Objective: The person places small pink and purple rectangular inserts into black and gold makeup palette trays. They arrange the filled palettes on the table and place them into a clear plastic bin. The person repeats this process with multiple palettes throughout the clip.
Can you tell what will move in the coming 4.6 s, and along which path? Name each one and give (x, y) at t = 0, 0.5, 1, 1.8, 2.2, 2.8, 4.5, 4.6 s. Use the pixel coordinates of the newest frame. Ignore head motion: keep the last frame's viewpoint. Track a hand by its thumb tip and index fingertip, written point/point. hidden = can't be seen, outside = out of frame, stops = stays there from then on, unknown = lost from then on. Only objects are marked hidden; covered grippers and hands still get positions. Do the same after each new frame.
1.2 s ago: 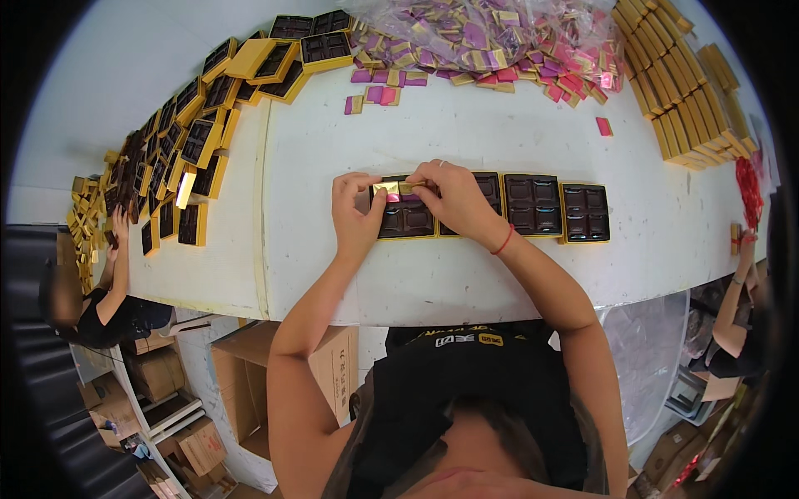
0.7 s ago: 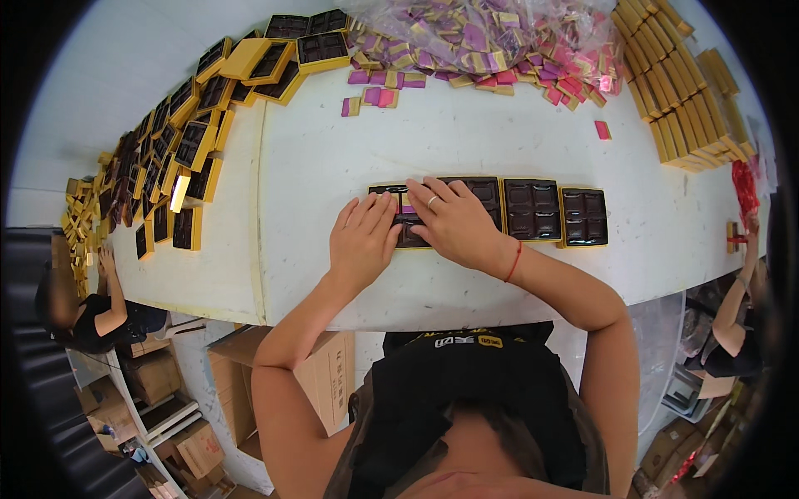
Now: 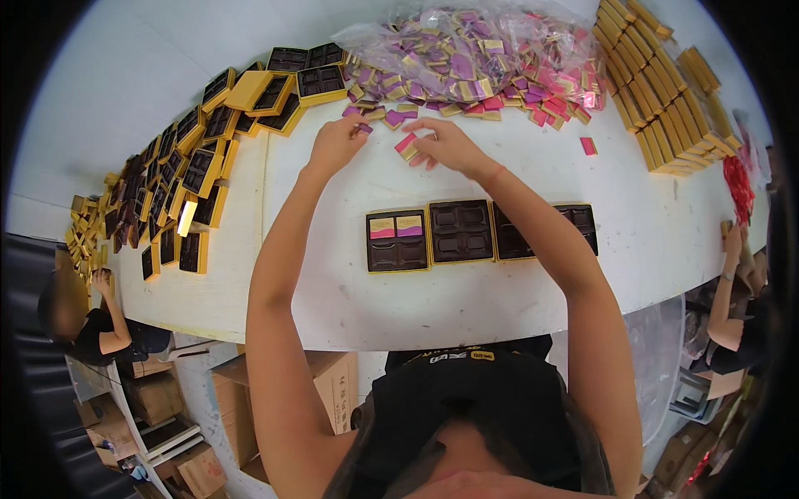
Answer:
pink and gold insert: (408, 147) (404, 241) (379, 257) (385, 259) (387, 256) (391, 259) (382, 262) (383, 261)
purple and gold insert: (363, 127) (366, 214) (345, 226) (366, 252) (419, 282) hidden (416, 287) (418, 287)
left hand: (368, 136)/(365, 124) (356, 206)/(359, 199) (339, 221)/(340, 211) (362, 247)/(360, 237) (373, 256)/(385, 247) (374, 250)/(383, 242) (376, 278)/(376, 254) (375, 276)/(376, 255)
right hand: (413, 147)/(408, 142) (400, 240)/(394, 226) (389, 261)/(383, 250) (397, 256)/(389, 242) (427, 275)/(411, 263) (422, 286)/(402, 268) (421, 286)/(405, 267) (424, 287)/(411, 267)

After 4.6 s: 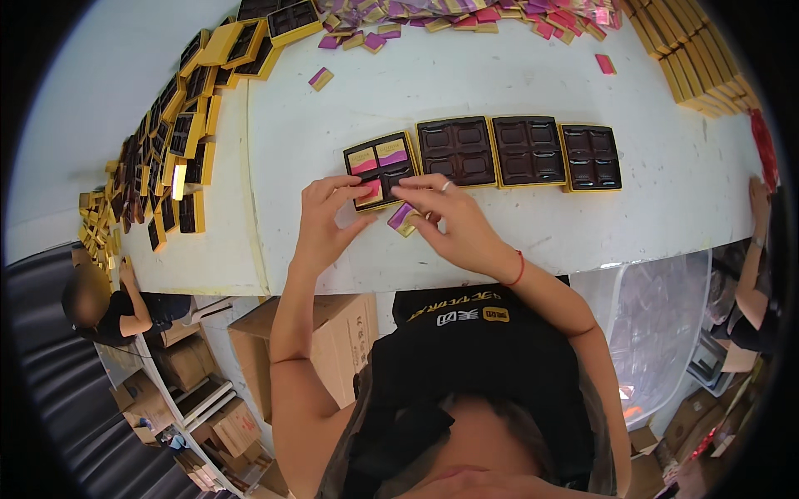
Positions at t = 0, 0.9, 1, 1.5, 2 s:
purple and gold insert: (403, 220) (461, 162) (456, 181) (358, 177) (357, 192)
left hand: (365, 211)/(362, 187) (408, 201)/(411, 165) (409, 205)/(412, 166) (377, 207)/(344, 167) (367, 205)/(341, 178)
right hand: (417, 219)/(400, 197) (468, 161)/(457, 128) (461, 163)/(453, 126) (359, 178)/(355, 167) (378, 213)/(362, 188)

